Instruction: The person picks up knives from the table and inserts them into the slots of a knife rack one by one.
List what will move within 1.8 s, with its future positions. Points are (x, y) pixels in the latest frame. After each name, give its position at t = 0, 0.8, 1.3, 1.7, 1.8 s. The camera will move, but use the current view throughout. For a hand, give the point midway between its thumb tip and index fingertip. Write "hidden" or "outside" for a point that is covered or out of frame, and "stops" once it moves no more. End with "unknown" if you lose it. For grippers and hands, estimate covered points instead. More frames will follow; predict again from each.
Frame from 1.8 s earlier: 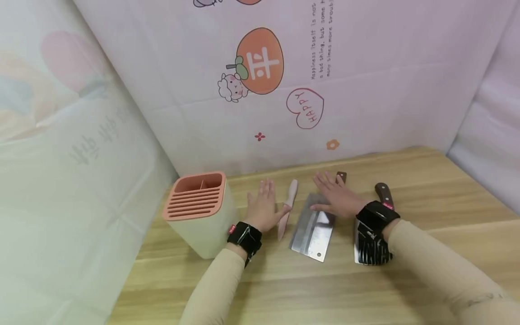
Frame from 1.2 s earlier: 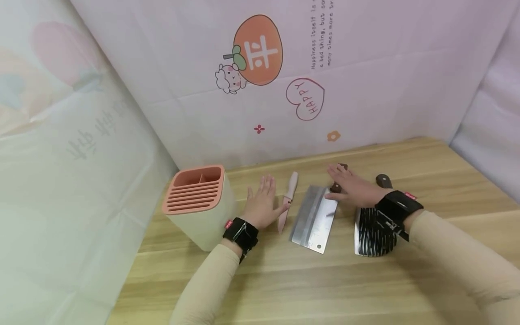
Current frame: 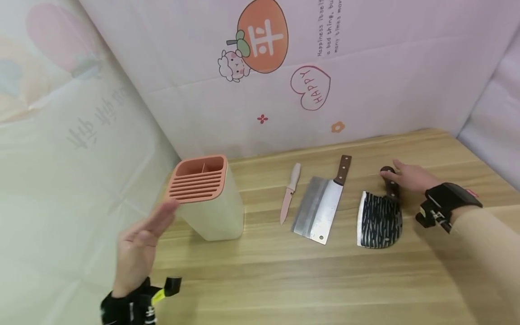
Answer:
black patterned cleaver with dark handle: (382, 212) (378, 208) (361, 192) (299, 144) (289, 137)
left hand: (164, 214) (185, 199) stops
right hand: (394, 165) (395, 170) (406, 149) (377, 100) (360, 87)

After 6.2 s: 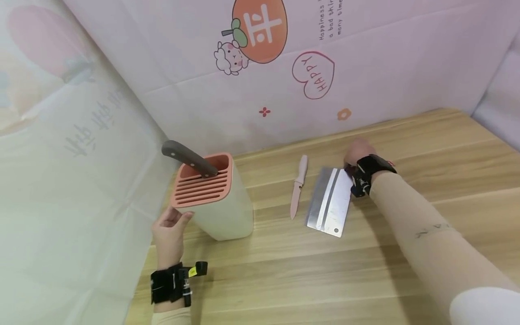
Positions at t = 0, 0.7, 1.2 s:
silver cleaver with brown wooden handle: (333, 194) (354, 190) (344, 167)
right hand: (354, 163) (368, 138) (372, 111)

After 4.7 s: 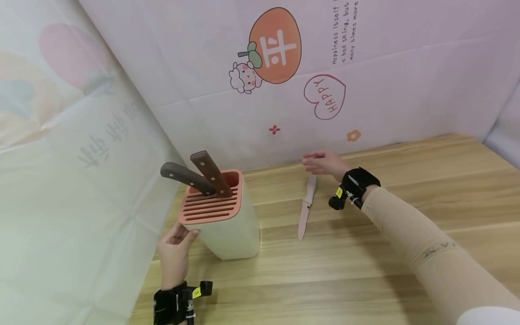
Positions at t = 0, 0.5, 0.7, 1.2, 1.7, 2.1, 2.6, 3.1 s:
small pink paring knife: (307, 205) (307, 205) (307, 205) (313, 204) (328, 206) (323, 182) (283, 120) (250, 139)
right hand: (310, 159) (322, 170) (323, 174) (318, 183) (326, 174) (328, 146) (314, 86) (266, 103)

